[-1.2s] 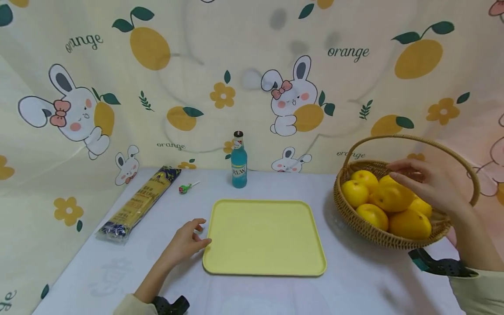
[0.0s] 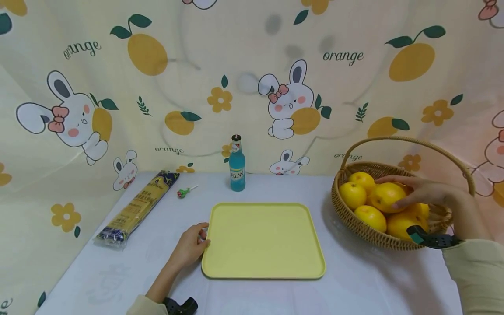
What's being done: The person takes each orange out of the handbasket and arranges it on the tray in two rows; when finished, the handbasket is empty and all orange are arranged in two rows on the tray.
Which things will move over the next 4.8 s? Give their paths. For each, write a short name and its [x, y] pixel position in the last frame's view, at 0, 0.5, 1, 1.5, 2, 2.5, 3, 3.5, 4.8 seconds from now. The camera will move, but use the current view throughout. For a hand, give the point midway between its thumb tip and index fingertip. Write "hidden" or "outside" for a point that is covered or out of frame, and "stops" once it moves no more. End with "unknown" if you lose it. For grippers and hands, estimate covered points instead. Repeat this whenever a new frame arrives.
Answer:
orange: [387, 197] [381, 183] [317, 189] [258, 198] [230, 208] [231, 209] [222, 205] stops
right hand: [390, 193] [383, 178] [322, 185] [261, 195] [233, 202] [234, 207] [227, 204] [228, 204] [241, 195]

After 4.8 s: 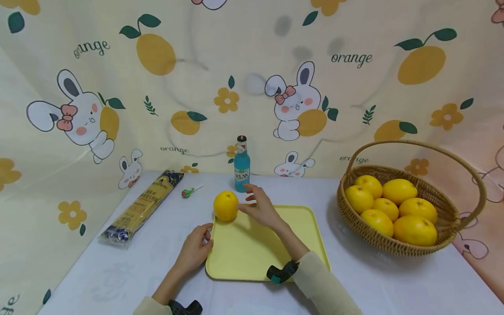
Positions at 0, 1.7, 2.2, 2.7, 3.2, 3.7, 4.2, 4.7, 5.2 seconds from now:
orange: [399, 191] [399, 191] [399, 191] [399, 191] [403, 183] [388, 177] [338, 187] [285, 192] [260, 201]

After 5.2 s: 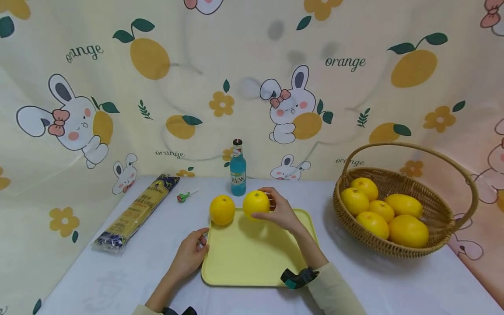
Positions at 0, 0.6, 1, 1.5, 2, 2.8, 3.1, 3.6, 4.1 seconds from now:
right hand: [261, 202] [252, 206] [252, 206] [253, 207] [255, 205] [325, 186] [355, 179] [365, 183] [363, 195]

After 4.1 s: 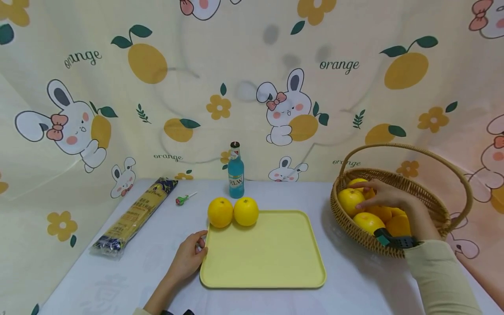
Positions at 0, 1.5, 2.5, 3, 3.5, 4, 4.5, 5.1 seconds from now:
orange: [351, 201] [334, 188] [278, 211] [274, 211] stops
right hand: [359, 196] [344, 182] [283, 206] [278, 206] [277, 210] [280, 205] [315, 186] [365, 172]

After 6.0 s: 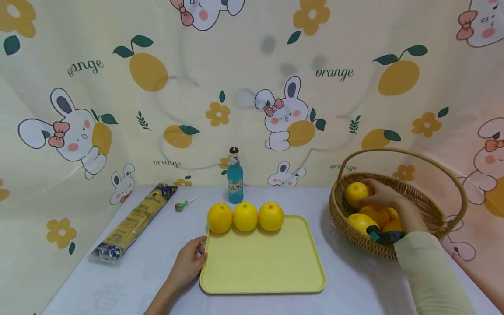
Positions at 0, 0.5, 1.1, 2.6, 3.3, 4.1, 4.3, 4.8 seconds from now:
orange: [358, 194] [358, 195] [361, 187] [311, 194] [301, 210] [297, 217] stops
right hand: [364, 191] [365, 192] [367, 180] [313, 190] [302, 206] [300, 214] stops

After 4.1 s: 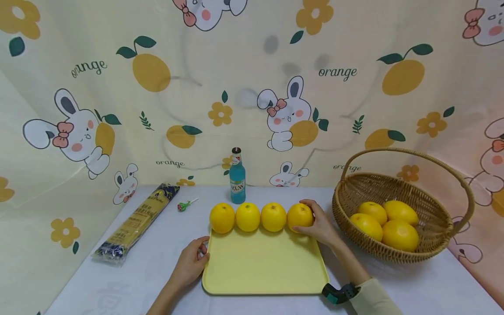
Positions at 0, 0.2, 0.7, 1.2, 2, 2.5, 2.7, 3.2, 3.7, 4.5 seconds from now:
right hand: [302, 214] [302, 216] [304, 215] [304, 213] [304, 216] [302, 216] [302, 216] [304, 215] [305, 214] [362, 179]

